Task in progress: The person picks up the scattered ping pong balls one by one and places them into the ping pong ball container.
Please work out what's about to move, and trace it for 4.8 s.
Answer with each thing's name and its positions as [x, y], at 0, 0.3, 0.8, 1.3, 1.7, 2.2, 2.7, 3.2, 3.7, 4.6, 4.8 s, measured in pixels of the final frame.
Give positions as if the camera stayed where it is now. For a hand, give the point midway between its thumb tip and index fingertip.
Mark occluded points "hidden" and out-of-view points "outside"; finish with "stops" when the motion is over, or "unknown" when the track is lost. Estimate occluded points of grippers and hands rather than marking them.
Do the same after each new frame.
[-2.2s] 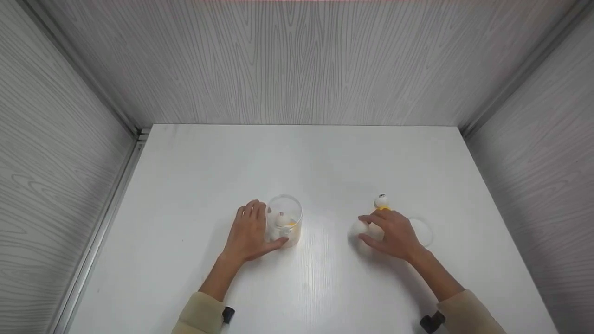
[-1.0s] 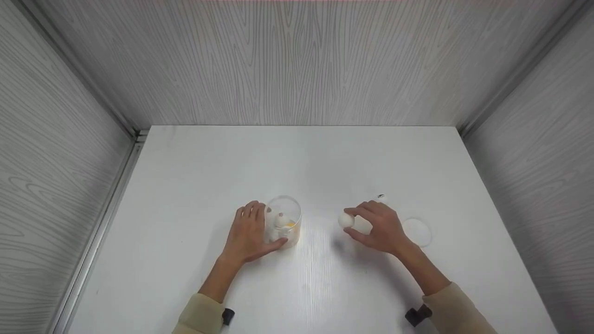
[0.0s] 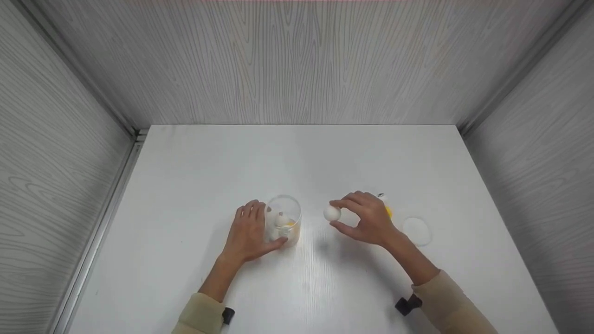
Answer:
plain white ping pong ball: [331, 213] [325, 212] [315, 210] [305, 208] [297, 208] [289, 210] [286, 210] [285, 210] [275, 221] stops
right hand: [328, 208] [322, 208] [311, 206] [301, 204] [293, 203] [286, 206] [282, 206] [280, 206] [279, 205] [289, 204] [293, 203]

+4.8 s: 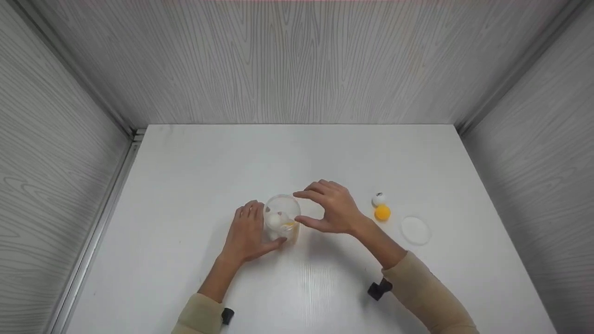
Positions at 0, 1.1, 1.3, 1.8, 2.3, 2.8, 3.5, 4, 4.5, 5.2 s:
right hand: [292, 202] [316, 204] [321, 205] [335, 205] [353, 205] [365, 207] [377, 207] stops

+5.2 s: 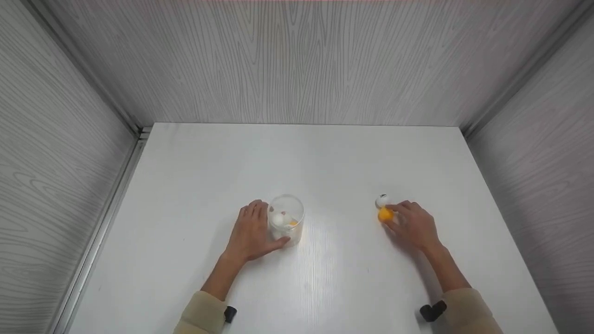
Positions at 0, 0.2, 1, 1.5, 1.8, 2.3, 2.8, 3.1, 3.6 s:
orange ping pong ball: [385, 214] [384, 214] [382, 212] [375, 208] [368, 205] [350, 199] [335, 198] [327, 198] [319, 197]
right hand: [383, 210] [382, 210] [378, 207] [372, 202] [364, 200] [346, 195] [331, 193] [323, 195] [315, 193]

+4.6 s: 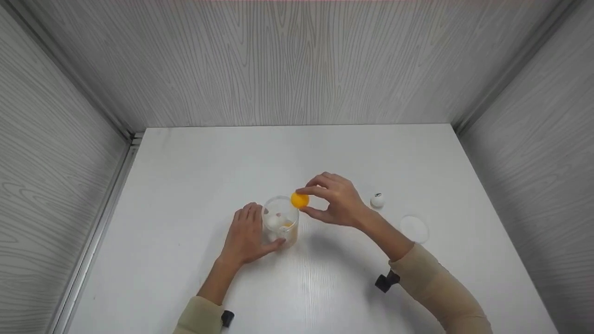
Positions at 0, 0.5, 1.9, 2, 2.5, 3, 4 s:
orange ping pong ball: [300, 199] [294, 200] [285, 208] [285, 208] [284, 209] [287, 218] [287, 218]
right hand: [296, 196] [290, 197] [281, 204] [280, 204] [280, 204] [281, 204] [302, 197]

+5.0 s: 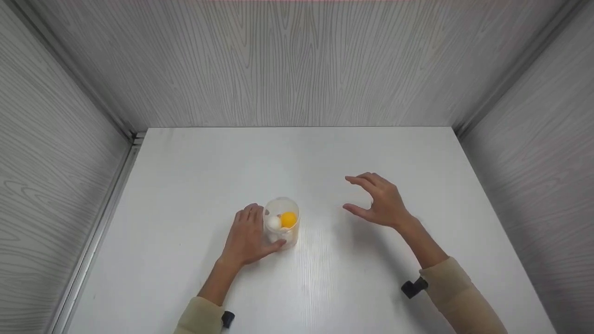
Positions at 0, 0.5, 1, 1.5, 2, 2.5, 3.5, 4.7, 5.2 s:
white ping pong ball with dark logo: hidden [378, 202] [378, 202] [378, 202] [378, 202] [378, 202] [375, 204] [359, 199] [347, 196]
right hand: [341, 187] [354, 188] [363, 192] [368, 192] [370, 194] [373, 196] [371, 199] [354, 194] [343, 192]

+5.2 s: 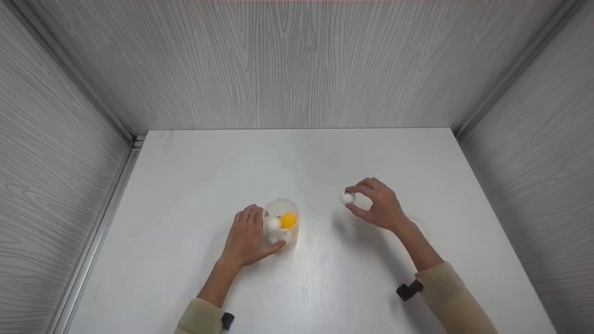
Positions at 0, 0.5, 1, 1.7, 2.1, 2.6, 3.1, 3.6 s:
white ping pong ball with dark logo: [347, 198] [335, 198] [319, 203] [300, 205] [291, 209] [285, 212] [278, 215] [278, 215]
right hand: [343, 193] [331, 195] [316, 199] [296, 202] [288, 205] [281, 208] [279, 207] [287, 206]

